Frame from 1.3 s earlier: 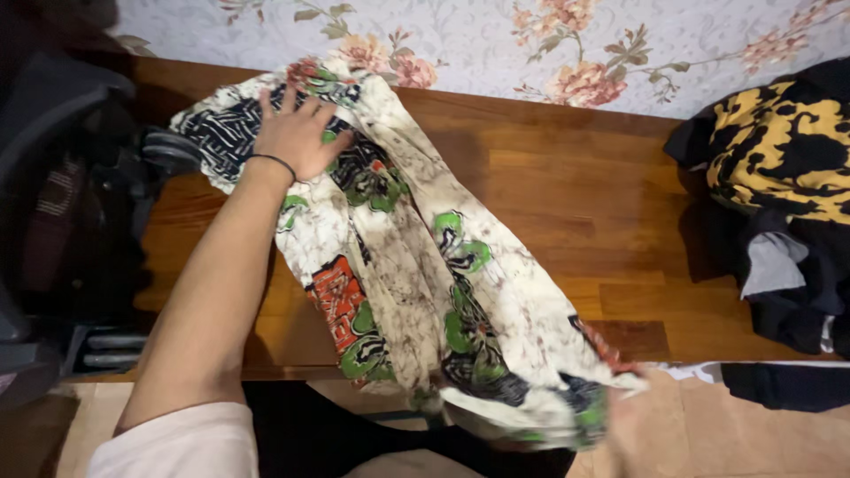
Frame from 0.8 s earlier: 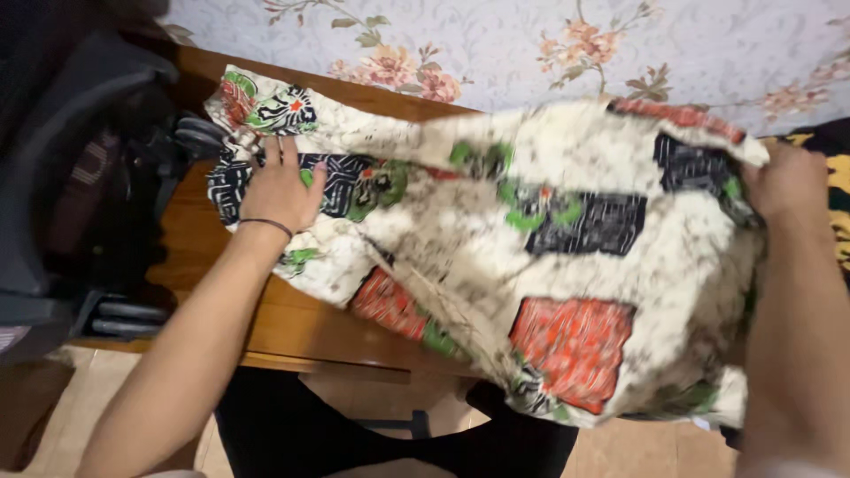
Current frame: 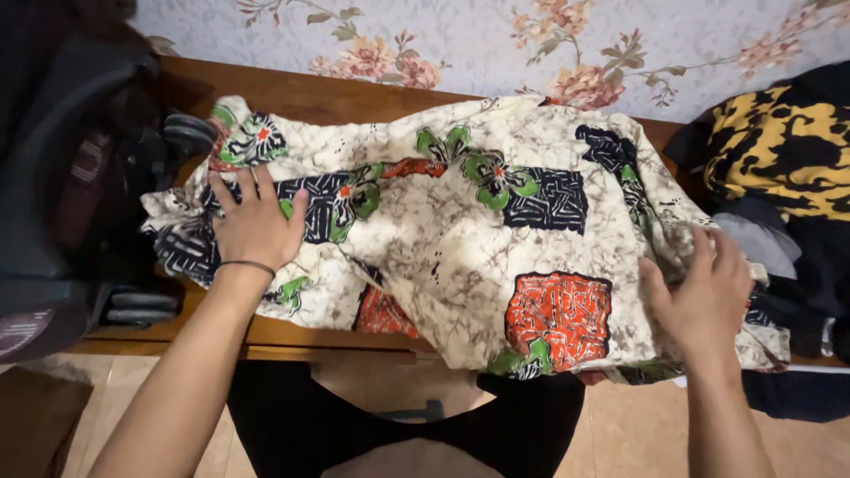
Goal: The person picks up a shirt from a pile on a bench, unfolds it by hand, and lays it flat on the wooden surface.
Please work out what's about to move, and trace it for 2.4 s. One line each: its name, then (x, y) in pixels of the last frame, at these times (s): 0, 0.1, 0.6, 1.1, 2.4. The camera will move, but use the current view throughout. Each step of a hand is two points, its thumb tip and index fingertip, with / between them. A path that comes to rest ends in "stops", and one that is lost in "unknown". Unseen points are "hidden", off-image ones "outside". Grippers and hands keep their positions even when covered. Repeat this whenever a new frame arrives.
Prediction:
cream patterned shirt with green flowers: (458, 239) (456, 247) (443, 244) (465, 216) (465, 179)
left hand: (301, 199)/(257, 170) (303, 207)/(256, 176) (296, 187)/(250, 163) (310, 176)/(274, 149) (474, 218)/(462, 210)
right hand: (646, 268)/(686, 239) (629, 253)/(670, 222) (646, 177)/(656, 155) (570, 392)/(591, 356) (688, 220)/(697, 209)

